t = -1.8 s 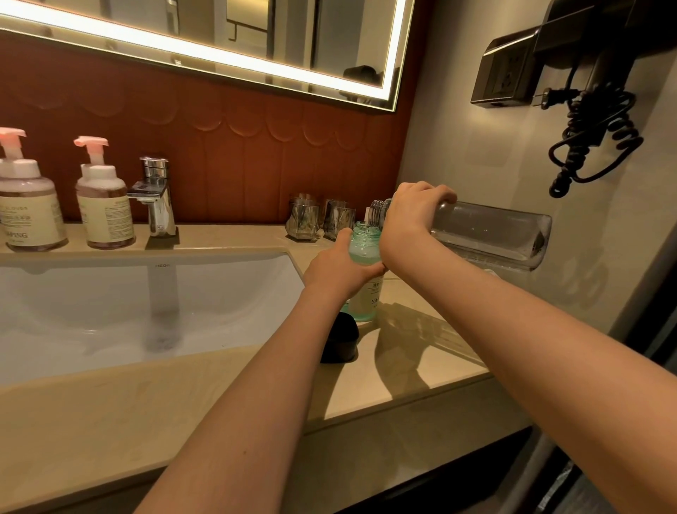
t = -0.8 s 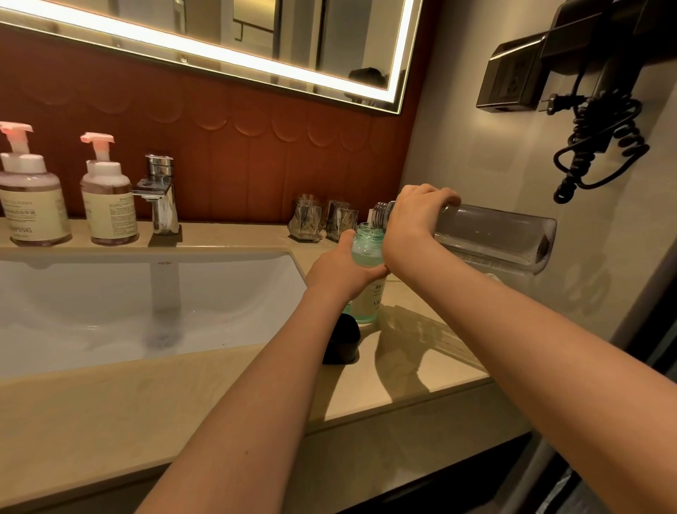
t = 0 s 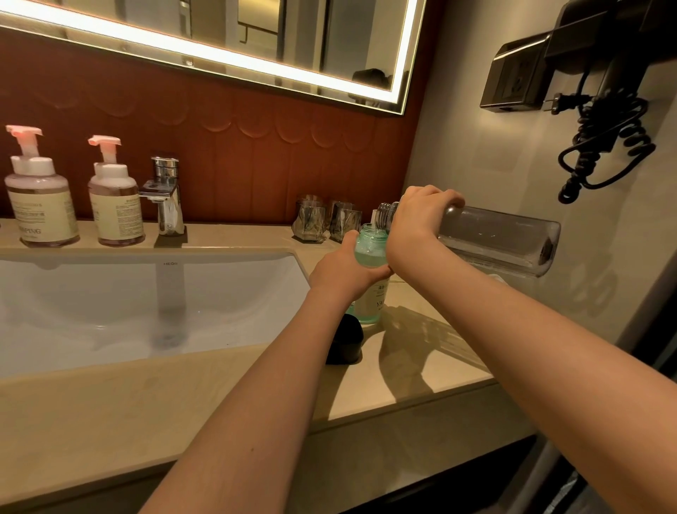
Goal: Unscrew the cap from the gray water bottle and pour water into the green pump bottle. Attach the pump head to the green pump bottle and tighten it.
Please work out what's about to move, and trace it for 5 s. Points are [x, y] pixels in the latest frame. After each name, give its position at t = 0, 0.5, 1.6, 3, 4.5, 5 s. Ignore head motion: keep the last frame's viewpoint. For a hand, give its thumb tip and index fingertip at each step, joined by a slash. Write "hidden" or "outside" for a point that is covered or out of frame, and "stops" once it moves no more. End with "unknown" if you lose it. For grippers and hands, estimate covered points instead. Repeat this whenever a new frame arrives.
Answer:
gray water bottle: [480, 234] [481, 234] [429, 259] [434, 257] stops
green and white pump head: hidden hidden [345, 306] hidden hidden [282, 193]
left hand: [390, 262]/[357, 231] [392, 262]/[357, 229] [397, 267]/[359, 234] [343, 278]/[346, 234] [345, 262]/[348, 238] [281, 212]/[284, 170]
right hand: [424, 231]/[426, 195] [426, 233]/[426, 195] [403, 247]/[446, 216] [409, 241]/[433, 201] [347, 255]/[393, 232] [347, 256]/[388, 234]

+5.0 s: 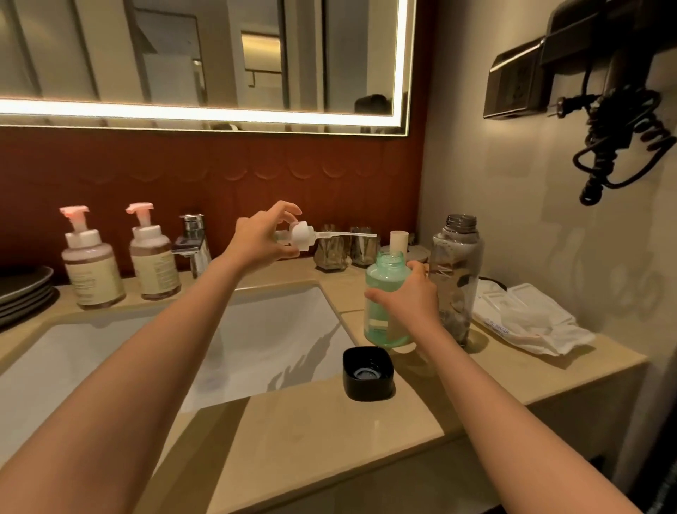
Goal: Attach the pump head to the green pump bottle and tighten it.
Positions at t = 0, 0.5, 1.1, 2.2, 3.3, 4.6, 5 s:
green and white pump head: [299, 235] [312, 220] [341, 206] [392, 241] [387, 240] stops
left hand: [301, 252]/[298, 213] [307, 231]/[326, 199] [329, 213]/[366, 188] [376, 233]/[378, 226] [396, 244]/[372, 223] [391, 250]/[372, 225] [402, 245]/[369, 218]

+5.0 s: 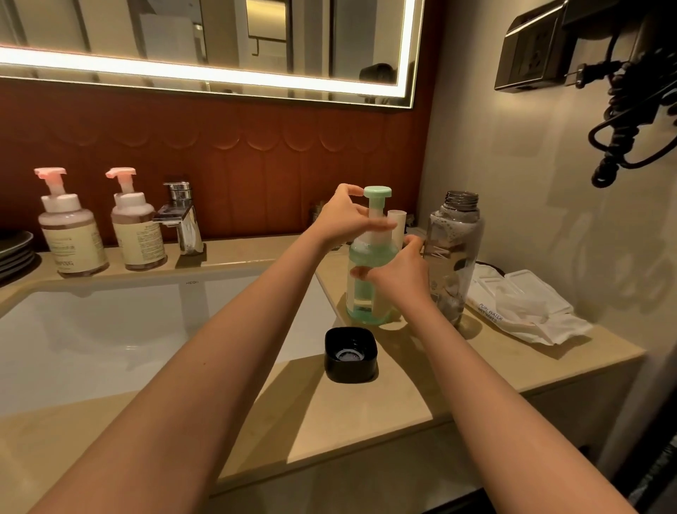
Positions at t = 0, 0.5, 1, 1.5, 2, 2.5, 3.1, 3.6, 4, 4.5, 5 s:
green pump bottle: [371, 281] [370, 280] [369, 280] [368, 280] [368, 279] [367, 279] [359, 277] [364, 274] [361, 275] [313, 243] [243, 228]
green and white pump head: [376, 216] [375, 215] [375, 214] [373, 215] [373, 214] [371, 214] [365, 213] [369, 214] [364, 214] [307, 186] [242, 178]
left hand: [395, 222]/[363, 192] [399, 226]/[363, 185] [387, 231]/[359, 186] [371, 231]/[359, 183] [390, 235]/[346, 188] [390, 233]/[349, 184] [372, 231]/[357, 175] [356, 234]/[346, 163] [348, 299]/[359, 282] [306, 270]/[314, 247] [228, 244]/[242, 235]
right hand: [354, 265]/[402, 235] [354, 265]/[399, 235] [353, 264]/[398, 235] [352, 264]/[399, 234] [351, 264]/[399, 234] [351, 264]/[398, 236] [344, 275]/[411, 223] [381, 289]/[398, 257] [378, 292]/[373, 271] [332, 258]/[319, 244] [255, 243]/[249, 236]

